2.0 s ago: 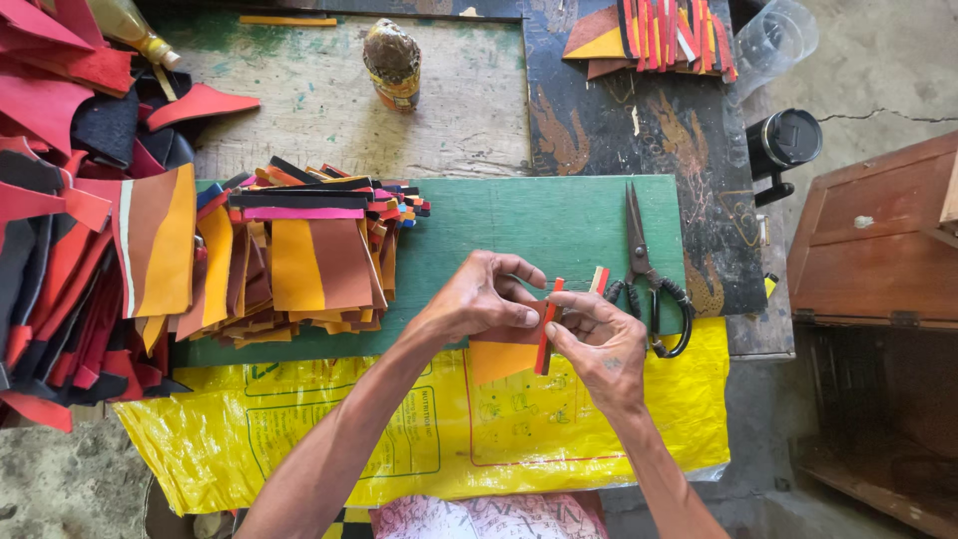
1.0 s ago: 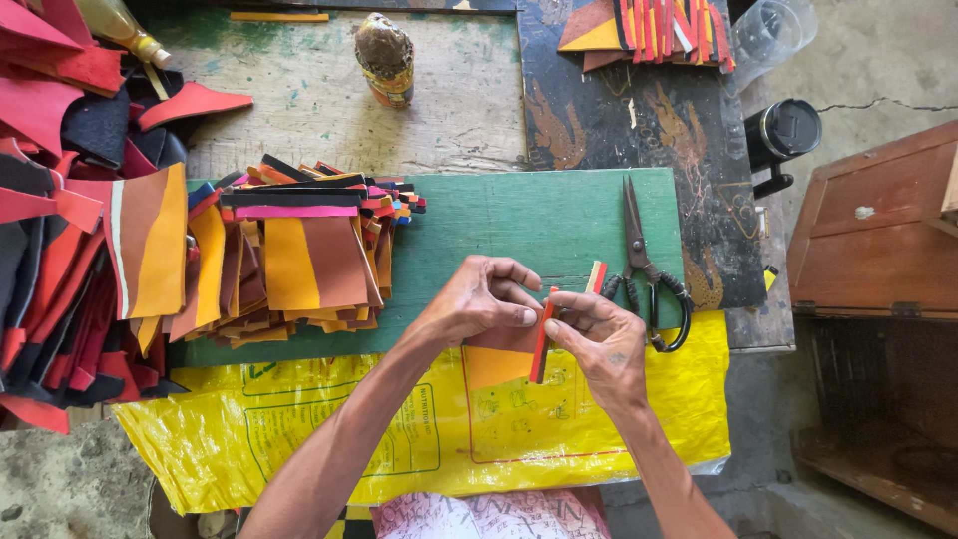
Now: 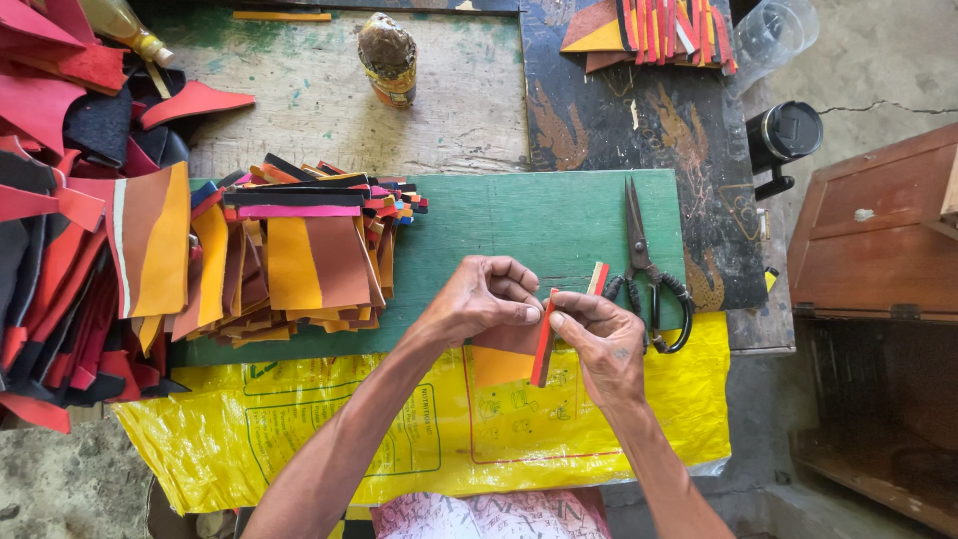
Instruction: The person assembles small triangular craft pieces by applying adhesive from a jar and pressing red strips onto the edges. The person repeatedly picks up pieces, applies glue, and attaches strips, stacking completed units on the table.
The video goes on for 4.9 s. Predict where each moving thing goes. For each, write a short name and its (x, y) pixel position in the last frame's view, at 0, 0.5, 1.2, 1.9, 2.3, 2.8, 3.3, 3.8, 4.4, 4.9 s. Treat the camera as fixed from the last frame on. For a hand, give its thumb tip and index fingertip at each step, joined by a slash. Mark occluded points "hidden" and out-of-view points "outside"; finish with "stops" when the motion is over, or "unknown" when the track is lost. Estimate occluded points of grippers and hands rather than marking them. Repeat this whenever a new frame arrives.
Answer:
brown and yellow leather piece: (503, 356) (502, 357) (513, 362) (497, 352) (388, 271) (330, 270) stops
red and black leather strip: (543, 340) (541, 342) (544, 327) (496, 304) (386, 211) (297, 214) stops
brown and yellow leather piece: (594, 30) (594, 30) (594, 30) (594, 30) (594, 30) (594, 30) (594, 30) outside outside (611, 111)
left hand: (533, 313)/(532, 288) (537, 316)/(530, 294) (518, 326)/(497, 334) (474, 335)/(456, 368) (429, 414)/(413, 413) (482, 389)/(472, 380) (637, 52)/outside (623, 62)/(650, 21) outside (607, 116)/(614, 75)
right hand: (557, 317)/(558, 297) (551, 320)/(553, 301) (539, 317)/(548, 333) (517, 335)/(510, 330) (407, 248)/(416, 224) (538, 210)/(539, 208) (710, 50)/(712, 16) (676, 47)/(671, 17) (658, 59)/(652, 44) (636, 101)/(624, 87)

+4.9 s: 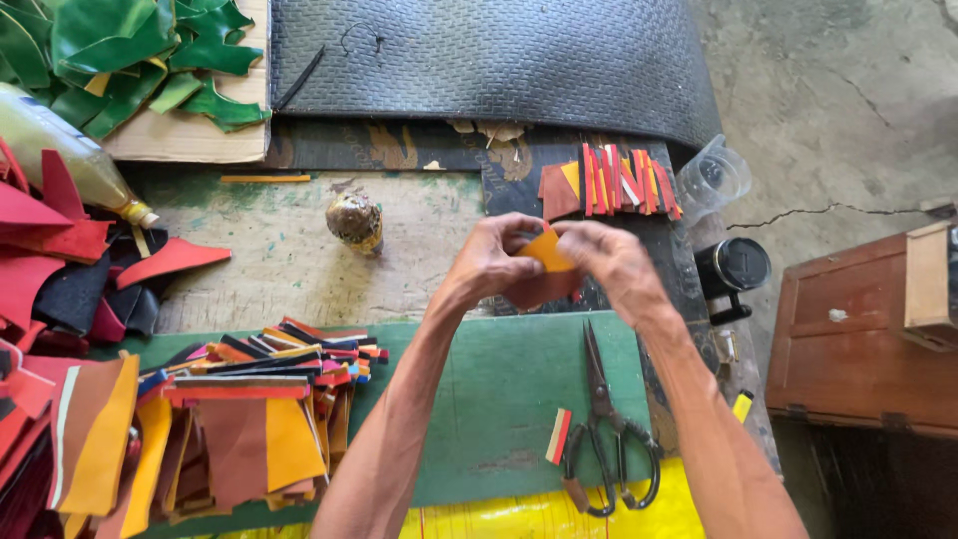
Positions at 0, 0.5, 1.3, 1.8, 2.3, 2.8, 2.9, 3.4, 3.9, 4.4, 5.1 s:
brown and yellow leather piece: (542, 266) (480, 363) (480, 363) (480, 363) (480, 363) (482, 347) (482, 348) (477, 359) (478, 401) (455, 393) (484, 474)
glass glue jar: (362, 238) (442, 274) (648, 366) (584, 243) (545, 268) stops
glue-encrusted jar lid: (352, 217) (411, 239) (621, 315) (422, 177) (394, 223) stops
left hand: (542, 265)/(548, 226) (452, 185)/(439, 116) (623, 349)/(615, 293) (425, 173)/(400, 165) (495, 230)/(473, 201) (484, 352)/(465, 313) (488, 341)/(474, 311) (477, 341)/(479, 329) (481, 384)/(479, 371) (454, 369)/(445, 354) (503, 470)/(508, 439)
right hand: (569, 248)/(559, 234) (556, 404)/(567, 360) (572, 272)/(559, 257) (545, 261)/(580, 232) (548, 304)/(566, 231) (584, 282)/(546, 260) (594, 283)/(554, 264) (569, 291)/(555, 276) (570, 397)/(559, 325) (551, 449)/(544, 379) (553, 459)/(516, 420)

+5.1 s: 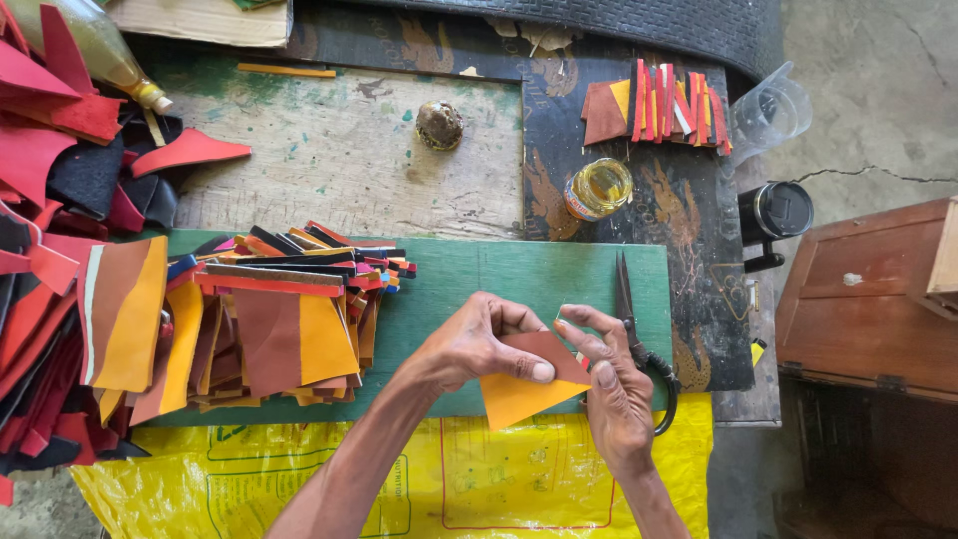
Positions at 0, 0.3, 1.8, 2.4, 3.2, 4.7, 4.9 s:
brown and yellow leather piece: (531, 377) (532, 377) (524, 369) (546, 289) (536, 277) stops
red and black leather strip: (491, 299) (491, 299) (491, 299) (491, 299) (527, 315) (602, 259) (600, 257)
left hand: (546, 378)/(548, 352) (545, 378)/(547, 352) (539, 362)/(539, 342) (552, 271)/(552, 255) (524, 306)/(529, 309) (597, 248)/(584, 246) (592, 248)/(580, 249)
right hand: (604, 368)/(565, 331) (607, 373)/(567, 340) (583, 391)/(588, 361) (751, 355)/(732, 317) (584, 355)/(590, 300) (672, 233)/(686, 188) (681, 228)/(701, 178)

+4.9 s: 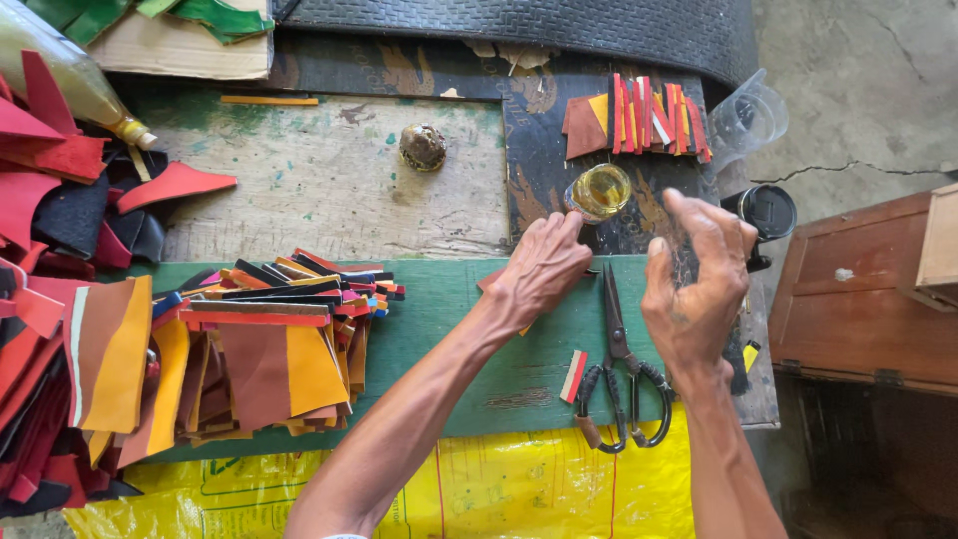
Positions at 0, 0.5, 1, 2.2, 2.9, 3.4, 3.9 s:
red and black leather strip: (585, 273) (562, 257) stops
glass glue jar: (597, 193) (597, 193) (597, 193) (597, 193) (593, 206) (555, 216) (553, 233)
glue-encrusted jar lid: (422, 147) (430, 142) (505, 152) (541, 185) (613, 168) (573, 179) (568, 197)
left hand: (577, 263)/(565, 265) (448, 151)/(433, 126) (511, 175)/(477, 126) (548, 196)/(522, 171) (602, 196)/(608, 142) (585, 216)/(561, 121) (591, 232)/(574, 175)
right hand: (659, 244)/(674, 195) (630, 217)/(680, 155) (593, 280)/(594, 228) (625, 278)/(649, 242) (579, 200)/(656, 142) (577, 221)/(631, 151) (596, 236)/(596, 192)

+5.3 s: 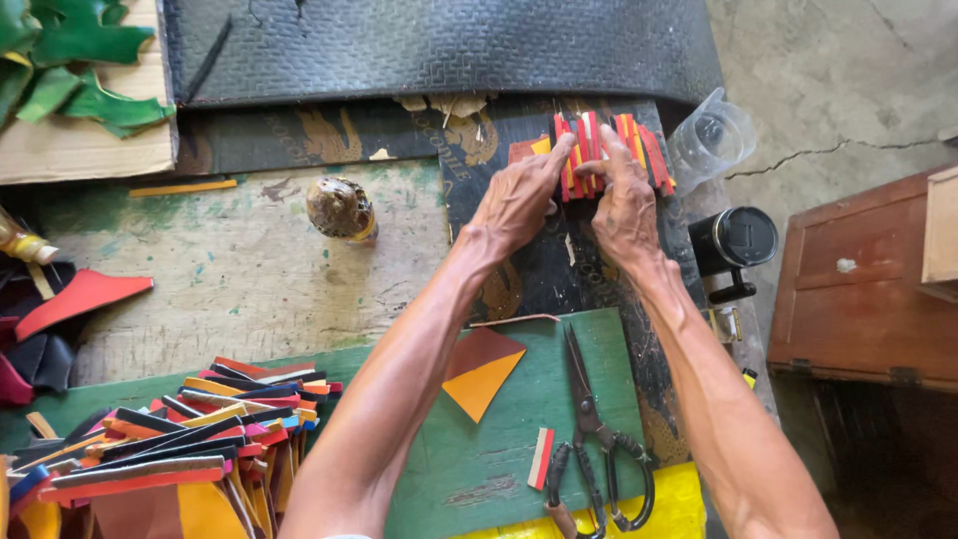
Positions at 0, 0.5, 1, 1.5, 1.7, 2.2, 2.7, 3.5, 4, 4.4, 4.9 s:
brown and yellow leather piece: (530, 151) (528, 105) (490, 285) (467, 443) (458, 487) (460, 522) (454, 500) (414, 536) (403, 531) (404, 538) outside
red and black leather strip: hidden hidden (484, 219) (438, 389) (429, 440) (404, 497) (360, 512) outside outside outside outside
left hand: (540, 198)/(567, 133) (527, 114)/(524, 89) (469, 302)/(455, 269) (418, 448)/(435, 413) (416, 508)/(424, 456) (390, 525)/(396, 498) (362, 537)/(369, 511) outside outside/(364, 494) outside/(377, 491) outside/(420, 538)
right hand: (617, 182)/(610, 127) (587, 179)/(597, 130) (582, 222)/(590, 181) (485, 461)/(489, 402) (474, 500)/(472, 455) (478, 534)/(482, 495) outside/(493, 481) outside outside outside/(485, 517) outside/(502, 531)

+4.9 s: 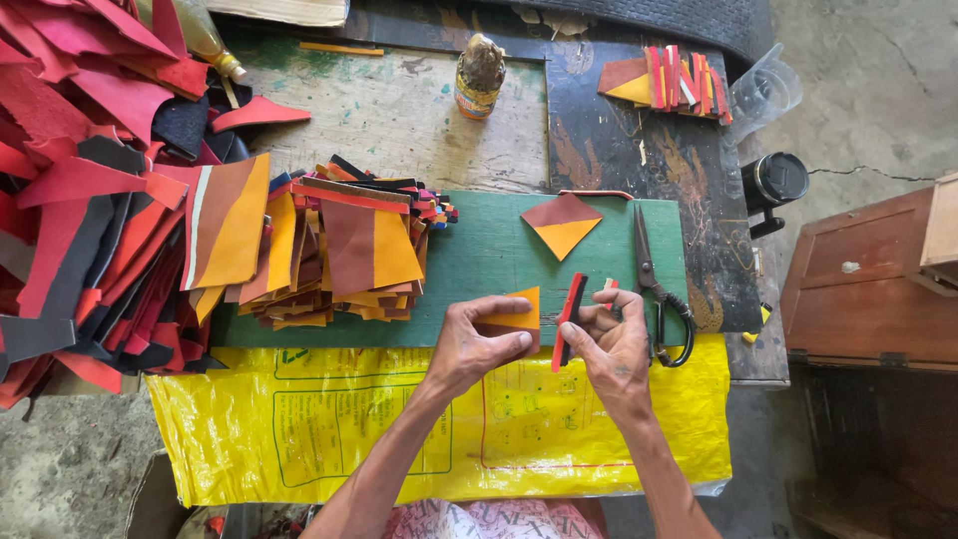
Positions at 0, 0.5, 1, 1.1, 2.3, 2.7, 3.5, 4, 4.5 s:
brown and yellow leather piece: (512, 319) (517, 322) (514, 320) (514, 320) (517, 317) (535, 328) (520, 342) (543, 332) (533, 316)
red and black leather strip: (567, 320) (553, 315) (550, 317) (549, 317) (551, 315) (597, 300) (579, 312) (598, 307) (577, 305)
left hand: (525, 339)/(527, 308) (530, 341)/(536, 310) (530, 339)/(535, 307) (530, 339)/(535, 307) (520, 329)/(516, 277) (527, 333)/(529, 295) (523, 343)/(519, 271) (518, 340)/(520, 305) (538, 330)/(521, 267)
right hand: (569, 327)/(596, 301) (554, 336)/(558, 297) (550, 340)/(554, 296) (548, 340)/(553, 295) (549, 343)/(556, 292) (584, 330)/(608, 283) (571, 337)/(588, 293) (581, 337)/(611, 296) (565, 333)/(590, 290)

